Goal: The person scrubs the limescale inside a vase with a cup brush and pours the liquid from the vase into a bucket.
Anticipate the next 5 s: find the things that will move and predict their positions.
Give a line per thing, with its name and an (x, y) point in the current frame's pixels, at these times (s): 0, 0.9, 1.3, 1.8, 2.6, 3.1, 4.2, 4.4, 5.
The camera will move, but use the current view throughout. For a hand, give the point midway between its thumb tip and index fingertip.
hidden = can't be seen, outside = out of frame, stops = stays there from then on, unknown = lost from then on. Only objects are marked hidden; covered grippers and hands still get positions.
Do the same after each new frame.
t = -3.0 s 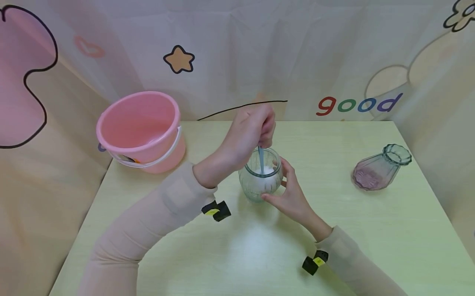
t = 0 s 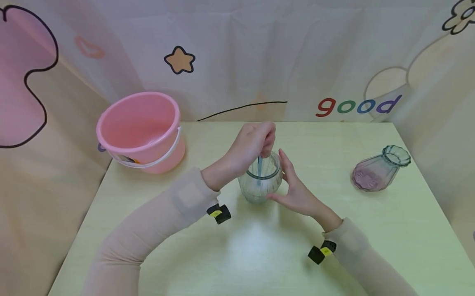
left hand: (266, 138) (268, 131) (270, 141) (273, 151) (267, 136) (267, 127) (271, 150) (271, 140) (266, 131)

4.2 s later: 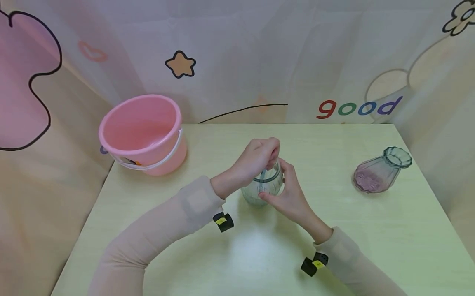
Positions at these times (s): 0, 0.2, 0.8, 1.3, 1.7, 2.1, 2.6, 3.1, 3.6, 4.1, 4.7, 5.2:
blue-handled cup brush with white sponge head: (263, 173) (264, 167) (262, 159) (261, 168) (262, 172) (264, 172) (265, 160) (267, 172) (263, 174) (265, 166) (259, 165) (258, 172)
left hand: (271, 151) (270, 141) (266, 132) (267, 142) (270, 150) (273, 150) (271, 132) (277, 150) (274, 152) (273, 142) (265, 139) (265, 150)

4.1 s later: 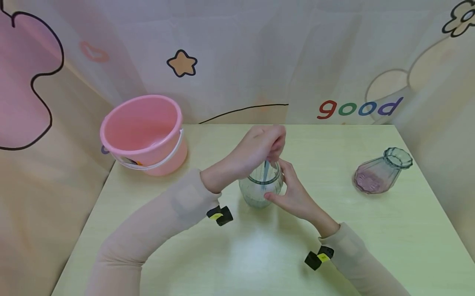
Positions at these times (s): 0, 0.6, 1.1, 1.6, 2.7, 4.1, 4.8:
blue-handled cup brush with white sponge head: (266, 167) (261, 165) (259, 172) (260, 174) (252, 166) (265, 172) (264, 162)
left hand: (274, 143) (266, 139) (266, 151) (267, 153) (258, 140) (272, 150) (270, 135)

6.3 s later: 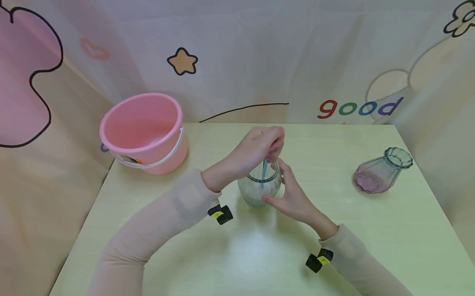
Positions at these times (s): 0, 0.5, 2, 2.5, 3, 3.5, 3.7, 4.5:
left hand: (273, 144) (271, 133) (267, 145) (267, 134) (264, 133) (264, 143) (266, 146) (268, 135)

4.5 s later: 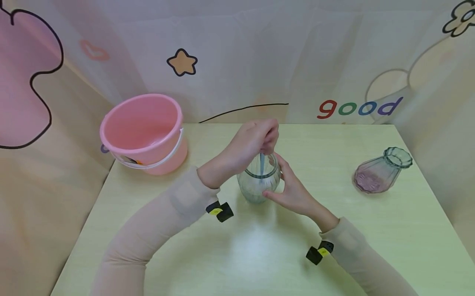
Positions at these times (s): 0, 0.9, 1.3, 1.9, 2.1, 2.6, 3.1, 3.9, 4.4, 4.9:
left hand: (267, 135) (271, 141) (268, 146) (267, 140) (268, 136) (266, 131) (267, 145) (269, 146) (267, 136) (265, 130)

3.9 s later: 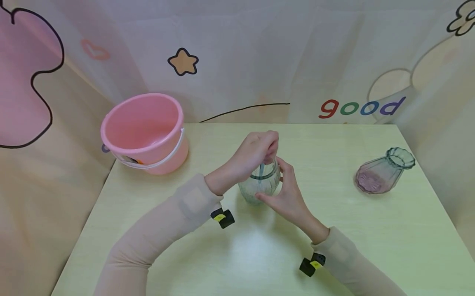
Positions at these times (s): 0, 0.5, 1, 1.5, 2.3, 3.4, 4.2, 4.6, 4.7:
blue-handled cup brush with white sponge head: (262, 169) (262, 162) (260, 159) (261, 149) (255, 132) (223, 111) (219, 145) (218, 150) (217, 151)
left hand: (270, 147) (269, 137) (267, 131) (265, 119) (256, 95) (202, 74) (219, 123) (219, 129) (219, 131)

